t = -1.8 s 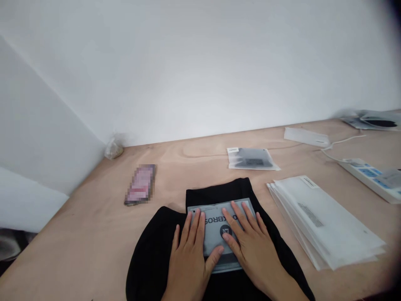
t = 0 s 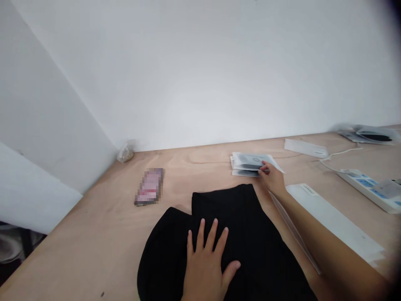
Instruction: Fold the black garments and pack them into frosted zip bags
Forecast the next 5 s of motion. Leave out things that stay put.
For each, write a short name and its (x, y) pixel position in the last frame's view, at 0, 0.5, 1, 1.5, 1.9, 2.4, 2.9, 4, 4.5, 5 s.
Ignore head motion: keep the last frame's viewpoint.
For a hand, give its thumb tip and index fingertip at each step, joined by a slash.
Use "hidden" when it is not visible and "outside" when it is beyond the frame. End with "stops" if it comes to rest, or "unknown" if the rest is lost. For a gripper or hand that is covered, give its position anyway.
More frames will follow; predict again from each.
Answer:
black garment: (233, 247) (233, 247) (233, 247) (229, 247) (229, 245) (230, 249) (230, 248) (223, 251) (222, 254) (220, 250)
left hand: (235, 260)/(230, 229) (218, 252)/(220, 225) (205, 262)/(199, 230) (199, 197)/(194, 190) (198, 195)/(194, 189) (194, 217)/(196, 218) (202, 236)/(206, 227) (202, 272)/(203, 236) unknown
right hand: (257, 168)/(260, 163) (234, 241)/(230, 212) (243, 259)/(238, 228) (255, 196)/(256, 194) (250, 187)/(251, 182) (270, 214)/(264, 212) (278, 223)/(265, 217) (255, 249)/(249, 221) (292, 273)/(285, 272) (268, 229)/(267, 224)

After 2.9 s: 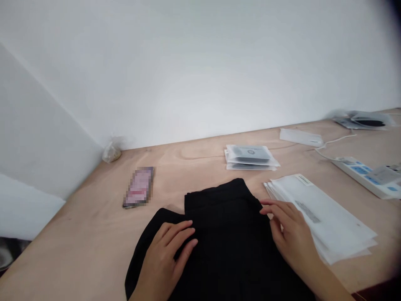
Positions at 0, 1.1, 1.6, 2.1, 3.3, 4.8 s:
black garment: (222, 255) (216, 254) (217, 254) (214, 252) (212, 246) (213, 248)
left hand: (194, 240)/(198, 229) (195, 278)/(195, 240) unknown
right hand: (274, 220)/(261, 215) (250, 248)/(244, 219) (289, 270)/(282, 270) (264, 226)/(262, 221) (193, 290)/(186, 249) (250, 244)/(245, 222)

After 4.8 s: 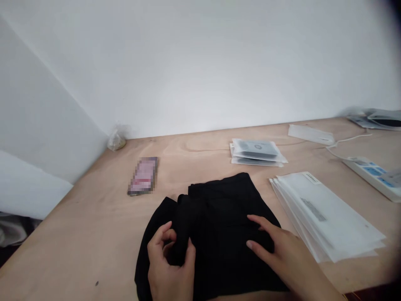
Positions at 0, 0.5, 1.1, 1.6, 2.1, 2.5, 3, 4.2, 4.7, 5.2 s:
black garment: (216, 238) (229, 225) (229, 225) (235, 221) (234, 221) (234, 218) (240, 223) (238, 231) (241, 232) (249, 243)
frosted zip bag with white label: (328, 213) (328, 213) (328, 213) (328, 213) (328, 213) (328, 213) (332, 210) (215, 186) (211, 184) (224, 193)
left hand: (187, 235)/(167, 222) (221, 256)/(231, 234) (224, 260)/(243, 253) (241, 248)/(243, 232) (232, 233)/(234, 209) (234, 232)/(232, 209) (233, 233)/(234, 209) (201, 229)/(208, 210) (196, 224)/(202, 205) (209, 228)/(219, 206)
right hand: (253, 237)/(249, 216) (251, 227)/(246, 212) (242, 222)/(247, 229) (257, 222)/(253, 205) (240, 225)/(233, 203) (239, 225)/(234, 201) (289, 209)/(286, 196) (240, 217)/(246, 208) (251, 224)/(254, 202) (260, 231)/(248, 225)

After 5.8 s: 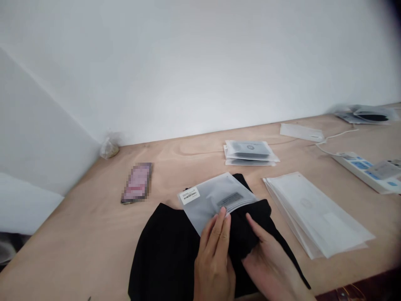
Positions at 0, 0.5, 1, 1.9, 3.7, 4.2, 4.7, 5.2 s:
black garment: (227, 226) (216, 212) (214, 222) (208, 220) (221, 233) hidden hidden hidden
frosted zip bag with white label: (217, 201) (204, 208) (215, 219) (216, 221) (221, 235) (219, 230) stops
left hand: (216, 245)/(231, 217) (211, 249)/(226, 224) (211, 262)/(220, 255) (214, 250)/(225, 229) unknown

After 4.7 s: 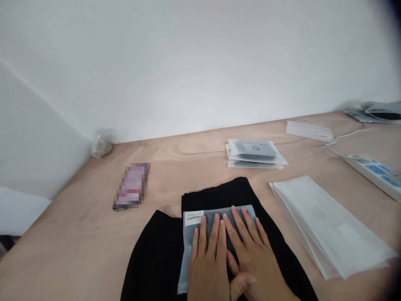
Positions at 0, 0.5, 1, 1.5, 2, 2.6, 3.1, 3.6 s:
frosted zip bag with white label: (222, 246) (221, 246) (220, 250) (222, 252) (256, 217) (255, 142) (255, 146) (258, 147)
left hand: (253, 279)/(226, 222) (236, 265)/(216, 220) (229, 266)/(208, 223) (209, 255)/(204, 226) (216, 268)/(215, 238) (232, 276)/(231, 241) (230, 276)/(231, 241) (185, 282)/(182, 247)
right hand: (232, 246)/(223, 218) (226, 248)/(223, 218) (225, 248)/(222, 219) (244, 282)/(225, 273) (291, 190)/(288, 185) (266, 147)/(267, 144) (260, 155)/(261, 149) (251, 272)/(243, 236)

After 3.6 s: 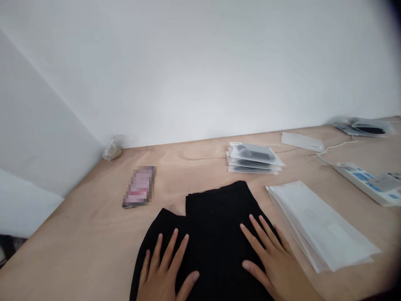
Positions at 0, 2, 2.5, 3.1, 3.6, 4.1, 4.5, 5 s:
black garment: (218, 247) (220, 258) (218, 259) (212, 255) (202, 250) (203, 239) (228, 238) (227, 240)
right hand: (249, 265)/(243, 231) (308, 300)/(301, 297) (308, 287)/(305, 292) (258, 244)/(251, 234) (208, 268)/(196, 245) (202, 277)/(194, 253) (232, 231)/(227, 219) (239, 238)/(232, 227)

